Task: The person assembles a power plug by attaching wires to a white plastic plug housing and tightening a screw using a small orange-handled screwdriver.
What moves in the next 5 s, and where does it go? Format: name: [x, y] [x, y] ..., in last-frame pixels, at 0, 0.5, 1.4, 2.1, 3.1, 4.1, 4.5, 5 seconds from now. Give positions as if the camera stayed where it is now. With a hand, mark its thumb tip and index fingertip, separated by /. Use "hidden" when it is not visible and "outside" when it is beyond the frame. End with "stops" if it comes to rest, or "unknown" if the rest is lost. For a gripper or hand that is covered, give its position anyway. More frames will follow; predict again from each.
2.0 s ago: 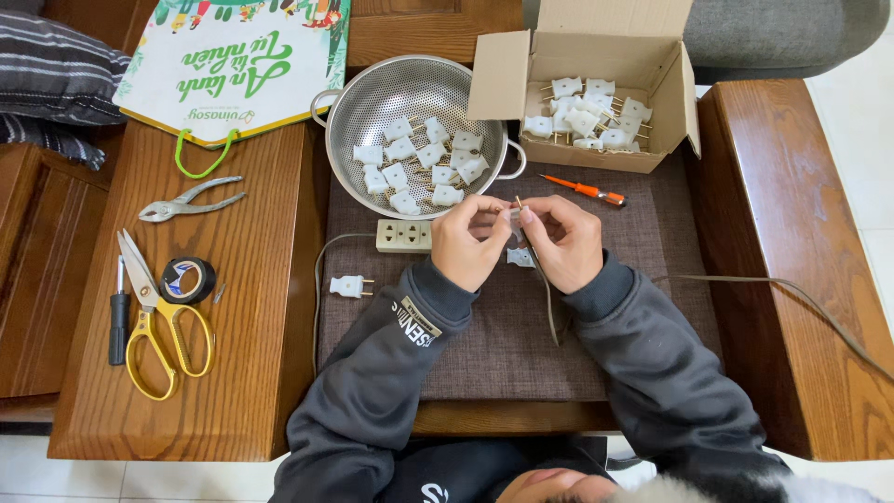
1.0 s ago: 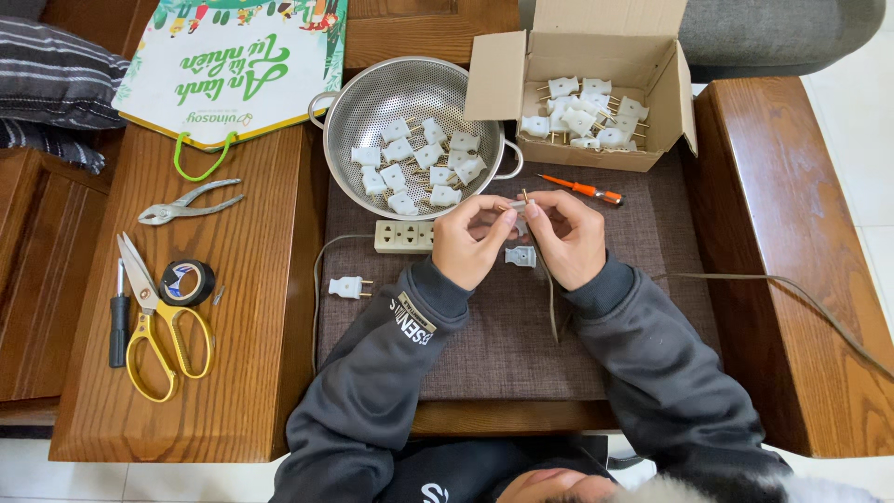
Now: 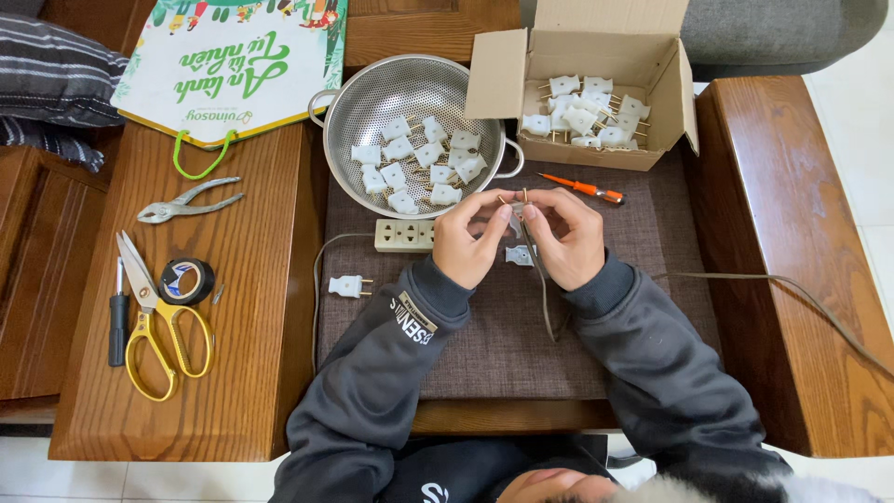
white plug housing with brass prongs: [515, 215] [516, 216] [517, 215] [519, 220] [514, 220] [507, 219] [494, 205] [497, 208]
left hand: [507, 208]/[513, 194] [505, 208]/[508, 179] [515, 211]/[515, 196] [512, 211]/[519, 190] [515, 210]/[512, 203] [507, 205]/[505, 198] [488, 192]/[482, 184] [492, 194]/[488, 186]
right hand: [528, 206]/[521, 194] [528, 209]/[523, 196] [529, 211]/[524, 199] [527, 214]/[530, 195] [519, 222]/[525, 196] [511, 225]/[518, 199] [499, 236]/[508, 226] [508, 226]/[504, 235]

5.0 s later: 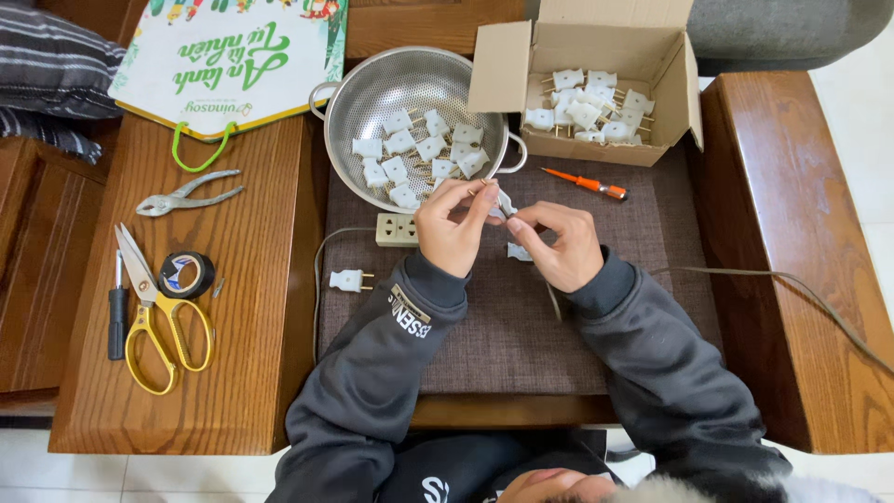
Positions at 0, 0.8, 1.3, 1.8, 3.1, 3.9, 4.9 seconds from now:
white plug housing with brass prongs: [501, 203] [512, 207] [516, 206] [518, 209] [522, 211] stops
grey-brown power cord: [550, 292] [564, 304] stops
left hand: [496, 188]/[493, 180] [509, 201]/[505, 186] [513, 203]/[509, 190] stops
right hand: [512, 221]/[508, 230] [522, 216]/[522, 228] [517, 215]/[519, 213] [522, 217]/[520, 222] [526, 219]/[517, 221] [525, 216]/[516, 217] [515, 227]/[518, 213]

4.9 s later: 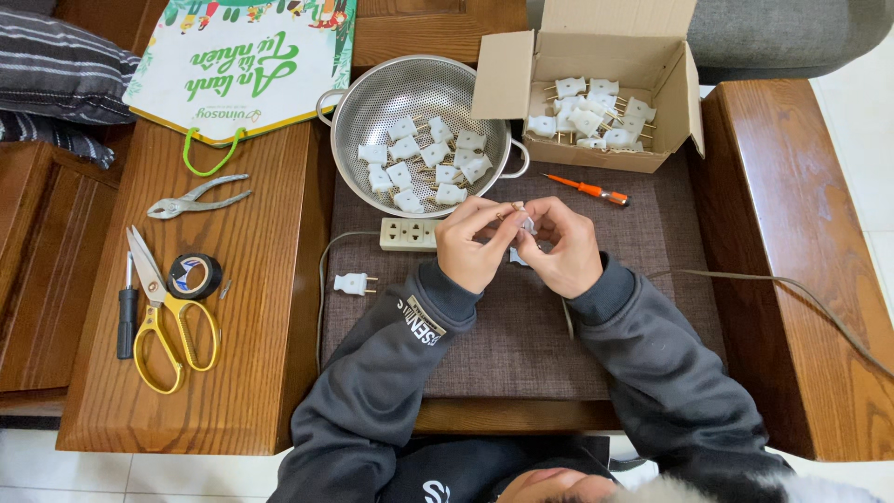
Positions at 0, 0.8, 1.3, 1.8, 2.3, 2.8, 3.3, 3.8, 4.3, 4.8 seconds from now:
white plug housing with brass prongs: [525, 222] [519, 219] [516, 220] [515, 218] [514, 213] [507, 209] [502, 211] [476, 197] [480, 199] [490, 203]
grey-brown power cord: [566, 307] [563, 305] [564, 304] [561, 303] [560, 301] [554, 297] [560, 302] [520, 236] [555, 290] [546, 282]
left hand: [518, 212]/[516, 200] [513, 207]/[509, 196] [516, 209]/[512, 197] [513, 204]/[512, 199] [508, 201]/[513, 194] [496, 195]/[503, 191] [494, 194]/[505, 190] [460, 180]/[475, 174] [469, 182]/[482, 178] [483, 186]/[495, 184]
right hand: [518, 232]/[521, 218] [522, 222]/[518, 220] [524, 219]/[516, 229] [521, 223]/[512, 225] [519, 222]/[509, 221] [518, 224]/[515, 211] [514, 226]/[507, 200] [503, 242]/[508, 221] [509, 234]/[498, 235] [517, 257]/[521, 233]

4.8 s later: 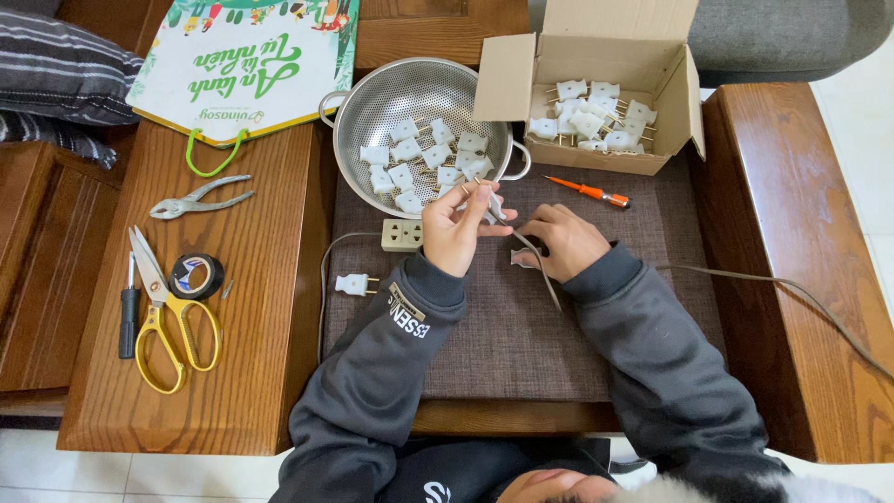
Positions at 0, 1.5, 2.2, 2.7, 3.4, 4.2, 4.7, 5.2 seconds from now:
white plug housing with brass prongs: [492, 204] [502, 213] [510, 223] [508, 221] [507, 223] [505, 221] stops
white plug cover half: [525, 258] hidden hidden [534, 190] [511, 222] [507, 221] stops
grey-brown power cord: [548, 282] [550, 286] [556, 288] [555, 287] [562, 304] stops
left hand: [484, 187]/[496, 185] [500, 192]/[508, 191] [511, 200]/[514, 203] [506, 199]/[508, 199] [502, 197]/[509, 202] stops
right hand: [518, 258]/[522, 234] [510, 253]/[516, 238] [511, 247]/[520, 232] [531, 208]/[539, 186] [511, 237]/[510, 214] [507, 235]/[503, 217] stops

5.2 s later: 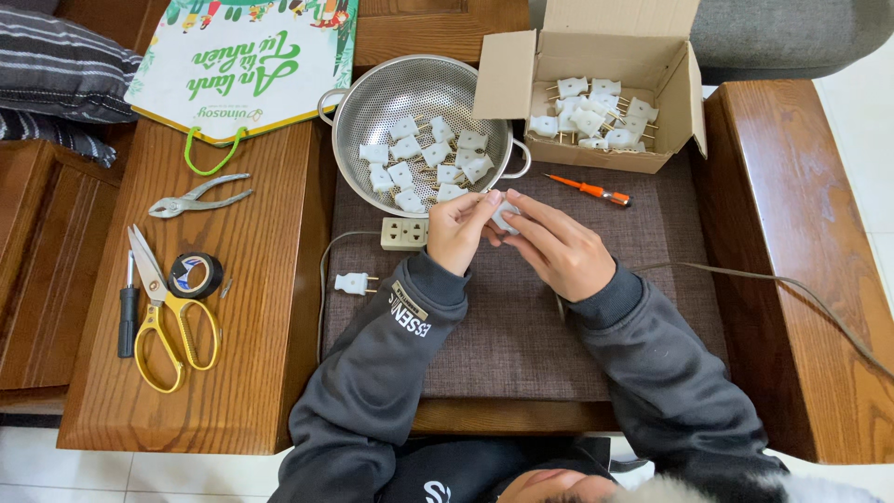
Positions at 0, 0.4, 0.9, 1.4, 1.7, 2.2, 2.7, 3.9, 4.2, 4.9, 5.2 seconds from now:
white plug housing with brass prongs: [503, 215] [502, 213] [510, 207] [514, 208] [515, 208] [514, 211] [513, 203] [461, 179] [479, 181] [497, 195] [498, 195]
white plug cover half: [506, 215] [503, 213] [511, 207] [516, 208] [516, 208] [516, 211] [513, 203] [461, 179] [479, 181] [497, 195] [498, 195]
grey-brown power cord: [559, 303] [560, 304] [561, 304] [560, 299] [556, 296] [561, 300] [556, 297] [535, 269] [532, 277] stops
left hand: [499, 195]/[504, 201] [498, 194]/[504, 203] [512, 203]/[513, 193] [519, 207]/[519, 185] [523, 213]/[522, 186] [520, 209]/[518, 188] [523, 210]/[519, 199] [459, 182]/[465, 172] [480, 189]/[482, 177] [496, 195]/[501, 185] [499, 195]/[504, 186]
right hand: [504, 231]/[502, 211] [505, 231]/[500, 214] [515, 225]/[512, 211] [524, 219]/[523, 211] [523, 216]/[518, 216] [522, 220]/[516, 230] [524, 214]/[517, 227] [576, 185]/[574, 177] [544, 222]/[547, 211] [542, 217]/[543, 209] [542, 223]/[545, 217]

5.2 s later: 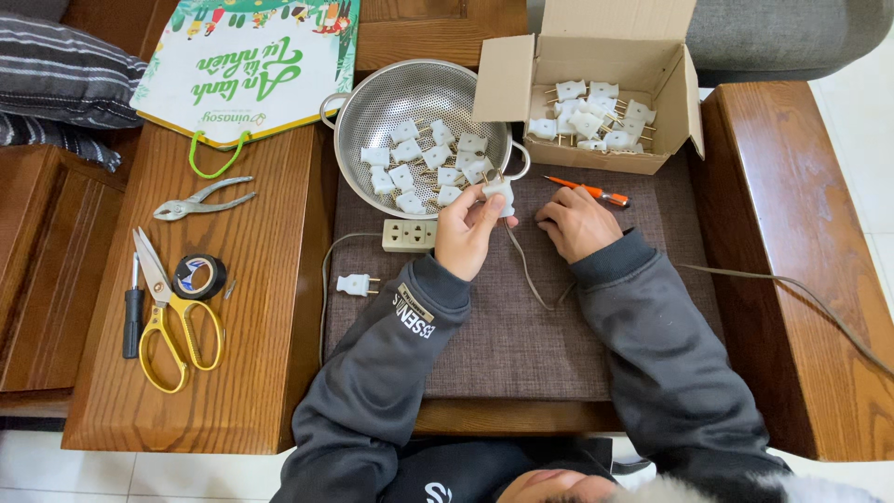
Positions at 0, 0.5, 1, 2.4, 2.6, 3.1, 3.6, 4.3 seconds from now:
white plug housing with brass prongs: [499, 197] [500, 198] [504, 199] [517, 202] [517, 201] [518, 203] stops
white plug cover half: [499, 197] [500, 198] [504, 199] [517, 202] [517, 201] [518, 203] stops
left hand: [499, 197]/[504, 188] [502, 199]/[506, 191] [506, 201]/[510, 192] [524, 215]/[518, 196] [526, 215]/[519, 196] [525, 216]/[521, 199] stops
right hand: [543, 225]/[545, 219] [544, 229]/[548, 223] [544, 217]/[551, 210] [529, 215]/[532, 215] stops

